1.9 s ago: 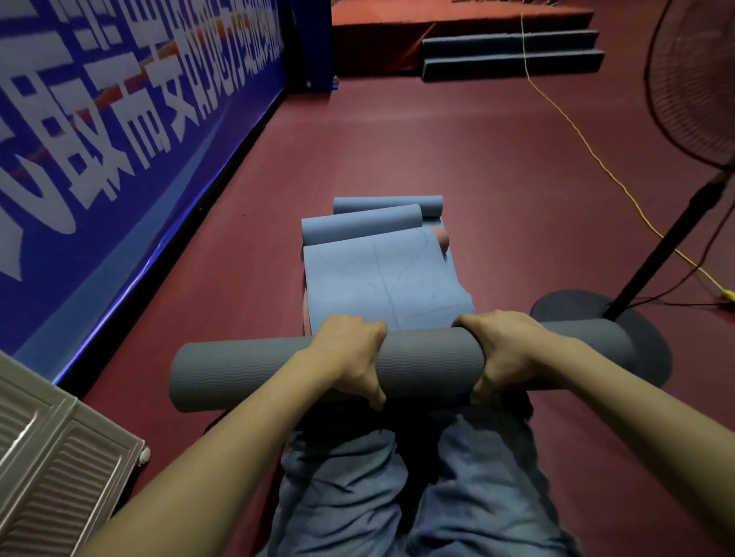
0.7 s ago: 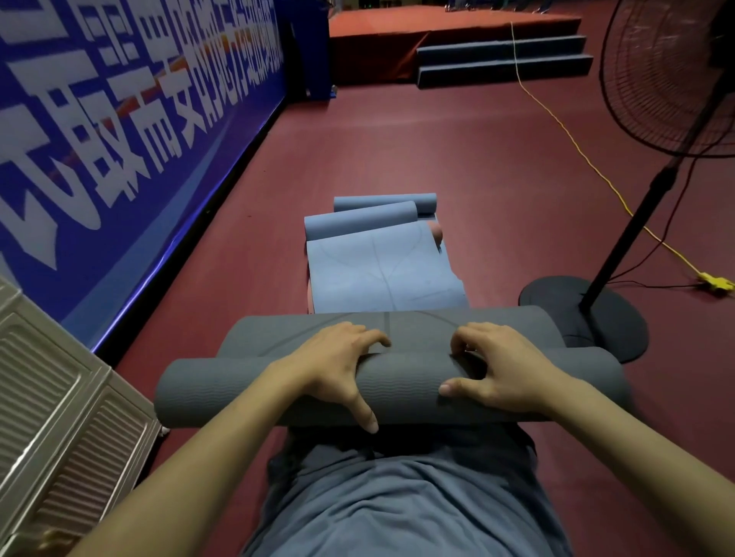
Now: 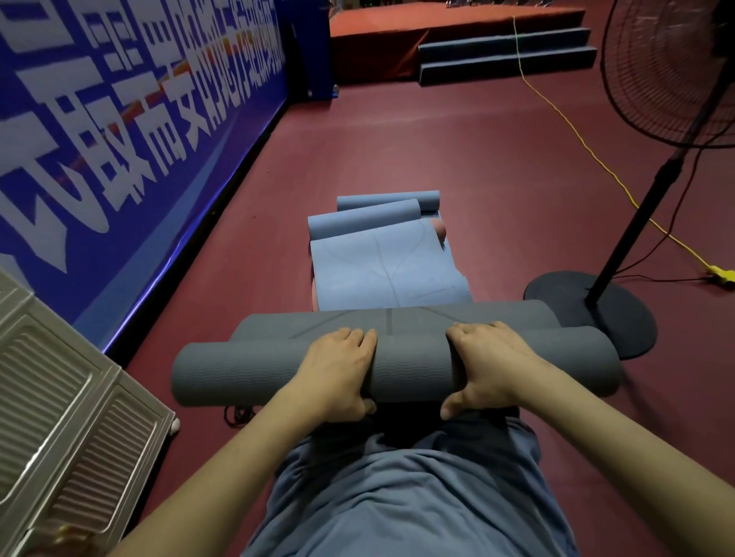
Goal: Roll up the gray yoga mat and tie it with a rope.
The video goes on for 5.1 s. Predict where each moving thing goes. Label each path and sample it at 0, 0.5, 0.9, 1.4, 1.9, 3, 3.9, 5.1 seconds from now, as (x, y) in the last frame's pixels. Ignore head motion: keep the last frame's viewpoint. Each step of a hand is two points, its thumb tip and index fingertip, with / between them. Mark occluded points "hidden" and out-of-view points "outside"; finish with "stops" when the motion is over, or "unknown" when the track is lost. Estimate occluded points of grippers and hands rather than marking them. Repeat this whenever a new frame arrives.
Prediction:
gray yoga mat: (396, 363) (396, 354) (397, 364) (396, 385) (399, 369) (402, 340) (399, 368) (401, 344)
left hand: (382, 402)/(376, 324) (379, 407)/(370, 337) (374, 411)/(365, 353) (378, 435)/(367, 381) (374, 403)/(384, 364) (381, 390)/(371, 328) (375, 407)/(378, 359) (370, 392)/(358, 330)
right hand: (438, 413)/(456, 353) (448, 403)/(448, 339) (454, 409)/(453, 349) (455, 430)/(440, 364) (421, 417)/(423, 326) (425, 376)/(424, 313) (426, 385)/(433, 338) (432, 389)/(432, 329)

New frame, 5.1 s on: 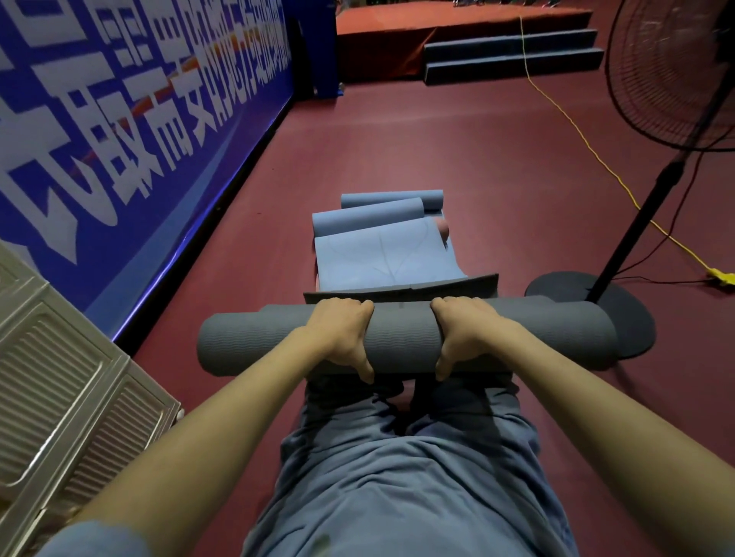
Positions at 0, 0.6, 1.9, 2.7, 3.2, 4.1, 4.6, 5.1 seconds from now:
gray yoga mat: (405, 336) (412, 375) (409, 340) (413, 373) (413, 348) (411, 342) (416, 371) (418, 336)
left hand: (375, 381)/(364, 322) (379, 419)/(367, 373) (375, 397)/(374, 319) (376, 434)/(377, 361) (380, 383)/(378, 326) (375, 396)/(368, 333) (374, 418)/(374, 367) (379, 354)/(379, 310)
right hand: (434, 379)/(435, 322) (462, 415)/(442, 376) (441, 395)/(439, 326) (454, 424)/(434, 355) (441, 371)/(439, 320) (442, 388)/(427, 320) (457, 410)/(434, 358) (435, 339)/(440, 313)

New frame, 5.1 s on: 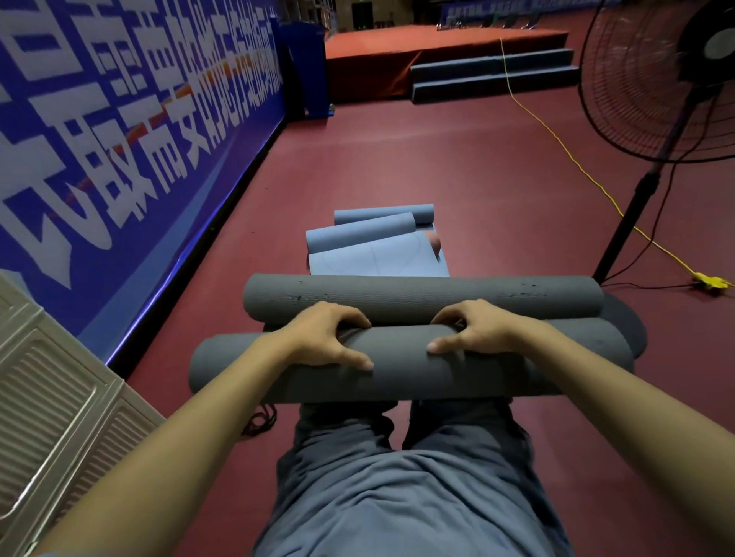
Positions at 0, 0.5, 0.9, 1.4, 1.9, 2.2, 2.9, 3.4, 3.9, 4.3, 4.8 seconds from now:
gray yoga mat: (410, 350) (411, 347) (411, 358) (412, 382) (414, 354) (414, 353) (412, 378) (411, 374) (412, 359) (412, 357) (417, 377)
left hand: (372, 369)/(372, 326) (369, 411)/(368, 311) (373, 409)/(368, 351) (372, 425)/(375, 380) (372, 350)/(374, 323) (378, 402)/(367, 332) (375, 423)/(365, 366) (372, 394)/(374, 334) (378, 377)/(369, 327) (373, 403)/(367, 337) (370, 404)/(382, 350)
right hand: (427, 353)/(431, 327) (435, 389)/(430, 314) (444, 388)/(437, 347) (447, 398)/(435, 365) (426, 355)/(433, 323) (450, 402)/(433, 307) (463, 409)/(431, 346) (451, 381)/(438, 325) (448, 409)/(431, 318) (450, 397)/(432, 328) (444, 415)/(425, 333)

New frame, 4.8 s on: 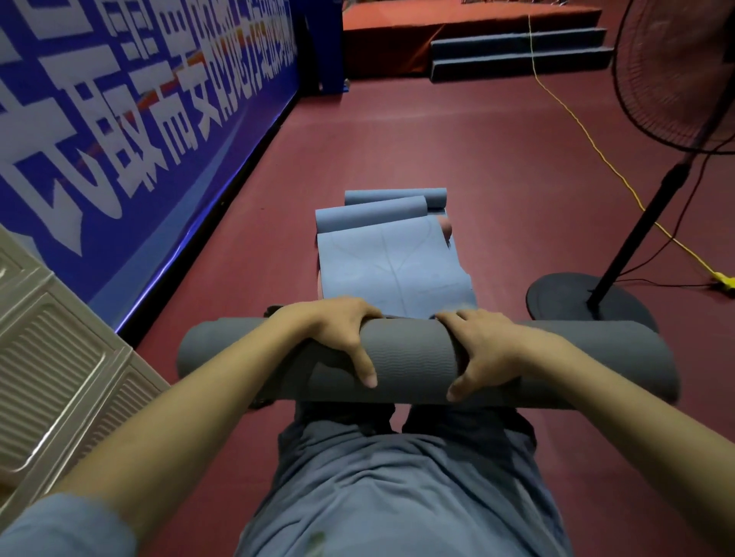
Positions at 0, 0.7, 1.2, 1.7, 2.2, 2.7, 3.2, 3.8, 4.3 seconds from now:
gray yoga mat: (423, 361) (428, 321) (357, 164) (396, 239) (399, 302) (392, 309) (389, 305) (379, 294) (377, 309)
left hand: (374, 384)/(388, 332) (350, 319)/(357, 329) (383, 262)/(363, 229) (418, 278)/(386, 263) (398, 332)/(382, 289) (371, 273)/(374, 293) (346, 277)/(351, 293) (350, 267)/(355, 271) (367, 264)/(373, 272)
right hand: (448, 399)/(433, 317) (423, 363)/(417, 285) (404, 268)/(443, 178) (404, 282)/(427, 200) (393, 300)/(404, 219) (373, 309)/(375, 248) (363, 298)/(389, 257) (364, 267)/(379, 238) (384, 285)/(373, 267)

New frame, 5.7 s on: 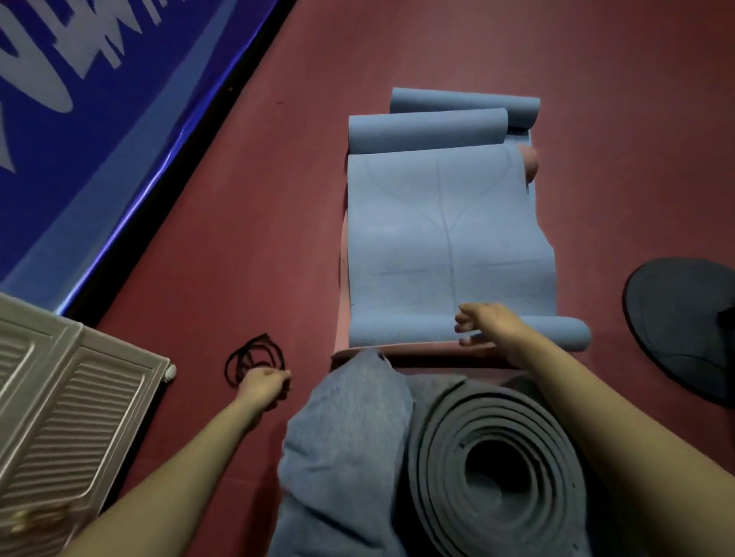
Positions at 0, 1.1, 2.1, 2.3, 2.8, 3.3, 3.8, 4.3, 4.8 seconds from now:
black rope loop: (254, 359) (262, 357) (316, 299) (339, 316) outside (461, 465) (546, 378) (476, 413) hidden
left hand: (288, 376)/(292, 386) (278, 356)/(270, 362) (278, 258)/(277, 278) (269, 263)/(204, 293) (411, 543)/(304, 500) (363, 525)/(361, 365) (413, 462)/(417, 365) (384, 375)/(379, 364) (389, 383)/(396, 367)
right hand: (459, 306)/(456, 322) (369, 299)/(377, 308) (269, 288)/(288, 283) (412, 276)/(435, 304) outside outside/(581, 403) (528, 535)/(505, 378) (484, 417)/(477, 362) (479, 401)/(471, 354)

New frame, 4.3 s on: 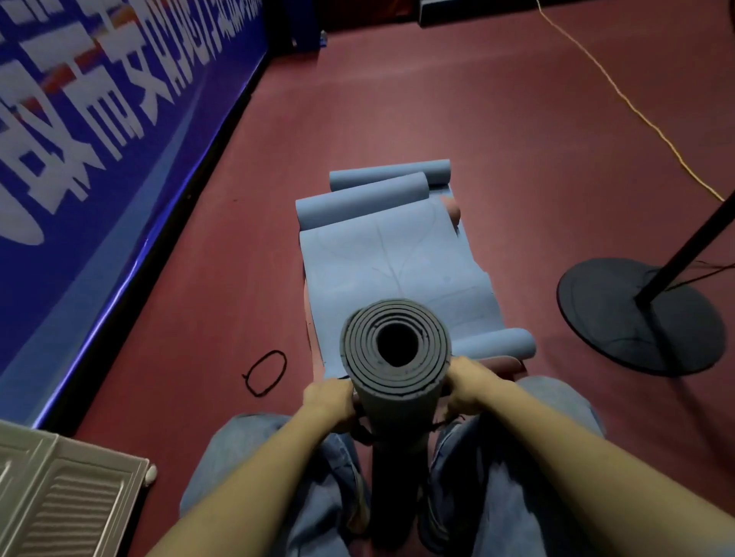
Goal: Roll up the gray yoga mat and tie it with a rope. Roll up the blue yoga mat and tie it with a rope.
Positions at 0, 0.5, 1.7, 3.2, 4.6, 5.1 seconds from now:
gray yoga mat: (397, 390) (397, 390) (402, 374) hidden (202, 452) (202, 452)
left hand: (350, 410)/(345, 402) (360, 419)/(365, 403) (397, 416)/(375, 365) (250, 392)/(224, 389) (381, 382)/(377, 378) (362, 354)/(370, 350)
right hand: (439, 423)/(426, 377) (436, 413)/(422, 373) (431, 409)/(427, 393) (387, 407)/(392, 382) (394, 353)/(402, 344) (433, 345)/(423, 316)

